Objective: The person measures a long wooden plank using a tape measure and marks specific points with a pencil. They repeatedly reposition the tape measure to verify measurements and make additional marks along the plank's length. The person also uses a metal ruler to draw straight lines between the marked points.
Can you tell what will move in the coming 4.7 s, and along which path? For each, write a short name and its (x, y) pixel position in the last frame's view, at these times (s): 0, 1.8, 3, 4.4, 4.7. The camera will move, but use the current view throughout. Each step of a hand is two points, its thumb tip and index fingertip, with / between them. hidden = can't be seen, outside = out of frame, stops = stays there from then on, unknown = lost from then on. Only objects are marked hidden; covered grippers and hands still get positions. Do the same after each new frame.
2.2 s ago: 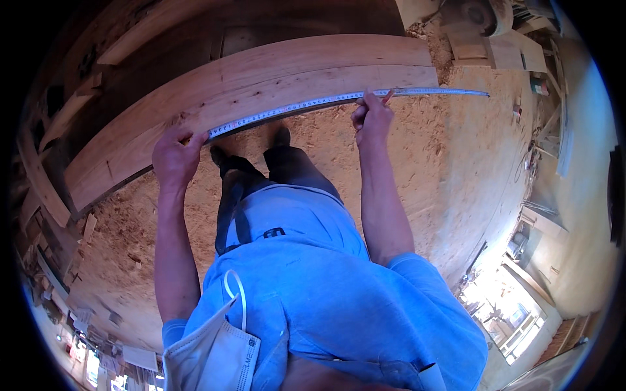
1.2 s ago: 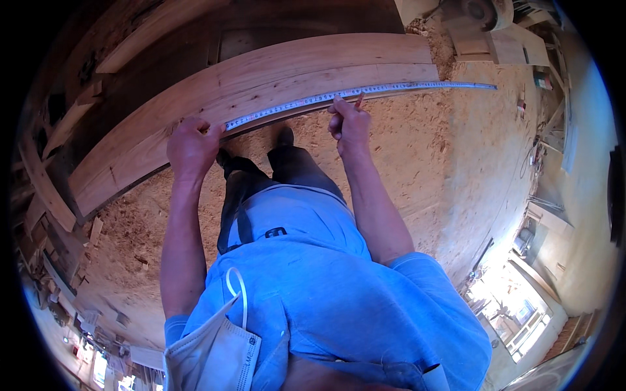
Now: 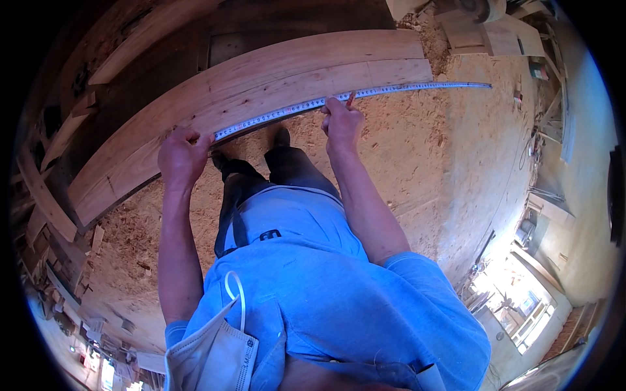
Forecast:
yellow tape measure: (200, 140) (200, 140) (164, 163) stops
red pencil: (350, 101) (349, 98) (368, 93) (201, 131) (199, 132)
left hand: (209, 136)/(195, 140) (209, 136)/(196, 140) (168, 161)/(159, 166) stops
right hand: (329, 98)/(326, 110) (328, 98)/(325, 109) (346, 91)/(348, 100) (183, 143)/(184, 144) (182, 145)/(181, 145)

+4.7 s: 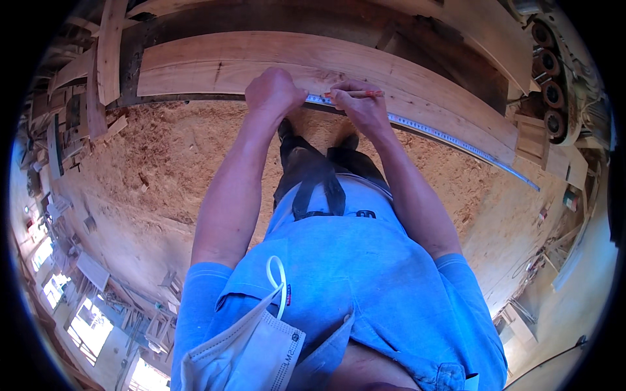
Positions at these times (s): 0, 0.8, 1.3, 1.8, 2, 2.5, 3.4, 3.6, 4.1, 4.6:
yellow tape measure: (293, 96) (294, 95) (294, 95) (293, 94) (298, 98) (225, 112) (203, 97) (206, 95) (208, 94) (211, 88)
red pencil: (359, 95) (357, 92) (358, 92) (390, 118) (399, 145) (420, 182) (377, 109) (372, 107) (378, 111) (374, 106)
left hand: (304, 93)/(287, 92) (304, 92)/(288, 91) (304, 92)/(288, 91) (303, 92)/(287, 93) (307, 103)/(293, 103) (242, 117)/(231, 113) (218, 97)/(207, 94) (221, 97)/(208, 94) (223, 95)/(212, 90) (225, 88)/(212, 84)
right hand: (336, 92)/(332, 92) (336, 90)/(332, 91) (337, 88)/(333, 90) (374, 106)/(367, 110) (397, 133)/(383, 138) (421, 167)/(412, 159) (357, 109)/(354, 115) (353, 110)/(350, 117) (359, 114)/(356, 120) (355, 108)/(351, 116)

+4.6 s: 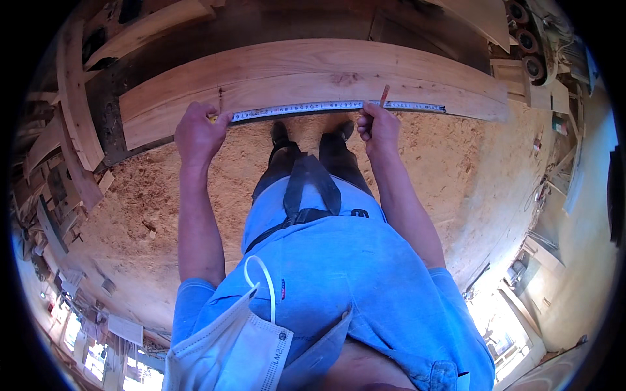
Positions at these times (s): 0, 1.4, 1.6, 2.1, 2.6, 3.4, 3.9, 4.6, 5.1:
yellow tape measure: (214, 118) (249, 106) (250, 106) (257, 106) (265, 105) stops
red pencil: (383, 97) (417, 103) (418, 104) (444, 109) (446, 108) (449, 108) (448, 108) (374, 91) (338, 97)
left hand: (229, 114)/(212, 113) (263, 107)/(249, 107) (265, 106)/(249, 107) (272, 105)/(252, 108) (280, 105)/(257, 108) (280, 105)/(259, 111) (278, 105)/(259, 109) stops
right hand: (367, 103)/(364, 111) (402, 104)/(398, 112) (403, 105)/(399, 112) (427, 107)/(424, 114) unknown

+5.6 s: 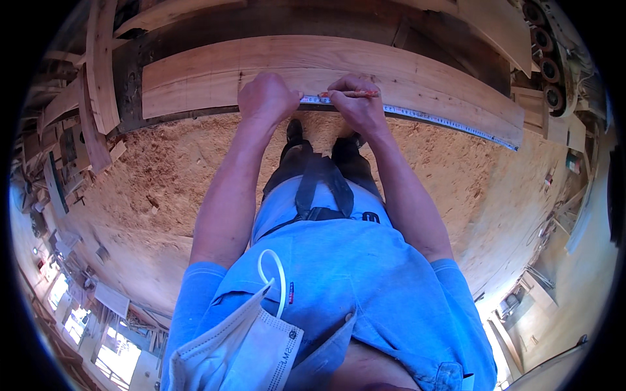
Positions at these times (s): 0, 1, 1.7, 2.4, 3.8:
yellow tape measure: (286, 98) (286, 97) (249, 125) (202, 116) (264, 132)
red pencil: (352, 94) (359, 94) (428, 153) (414, 124) (255, 125)
left hand: (298, 96)/(278, 93) (298, 96)/(278, 93) (265, 127)/(249, 125) (218, 116)/(206, 114) (154, 113)/(161, 104)
right hand: (334, 93)/(331, 92) (341, 87)/(338, 88) (418, 136)/(414, 132) (388, 112)/(405, 106) (260, 134)/(257, 132)

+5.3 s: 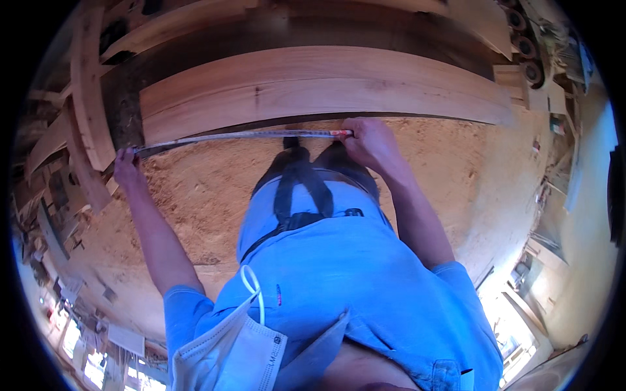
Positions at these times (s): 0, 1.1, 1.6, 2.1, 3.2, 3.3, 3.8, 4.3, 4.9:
yellow tape measure: (352, 135) (409, 104) (410, 103) (410, 102) (405, 104) (406, 103) (406, 104) (405, 104) (396, 107)
red pencil: (342, 133) (405, 97) (404, 94) (405, 93) (394, 92) (396, 91) (397, 91) (396, 92) (388, 93)
left hand: (129, 149)/(123, 146) (141, 133)/(138, 133) (152, 128)/(140, 124) (235, 86)/(230, 72) (232, 84)/(224, 72) (232, 84)/(224, 72) (232, 85)/(224, 72) (232, 85)/(224, 73) (225, 88)/(217, 74)
right hand: (345, 134)/(348, 135) (402, 101)/(408, 102) (403, 102)/(407, 99) (405, 102)/(408, 98) (402, 101)/(402, 98) (402, 102)/(402, 100) (400, 104)/(400, 100) (400, 105)/(399, 100) (393, 108)/(393, 103)

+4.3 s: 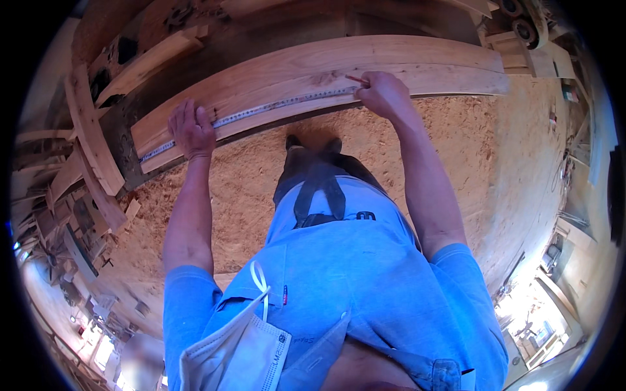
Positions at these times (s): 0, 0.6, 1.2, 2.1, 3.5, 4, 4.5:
yellow tape measure: (367, 90) (362, 95) (346, 128) (389, 86) (403, 64) stops
red pencil: (357, 79) (349, 83) (323, 102) (404, 70) (381, 154) (357, 169) (343, 191)
metal try square ruler: hidden hidden hidden hidden (239, 80) (255, 90) (244, 96)
left hand: (201, 109)/(193, 100) (198, 112)/(189, 101) (189, 111)/(165, 107) (354, 35)/(344, 9) (241, 123)/(238, 125) (255, 151)/(258, 134) (240, 159)/(239, 142)
right hand: (363, 92)/(364, 87) (357, 97)/(359, 92) (323, 112)/(325, 112) (392, 70)/(398, 69) (380, 163)/(380, 157) (357, 175)/(356, 170) (340, 196)/(343, 190)

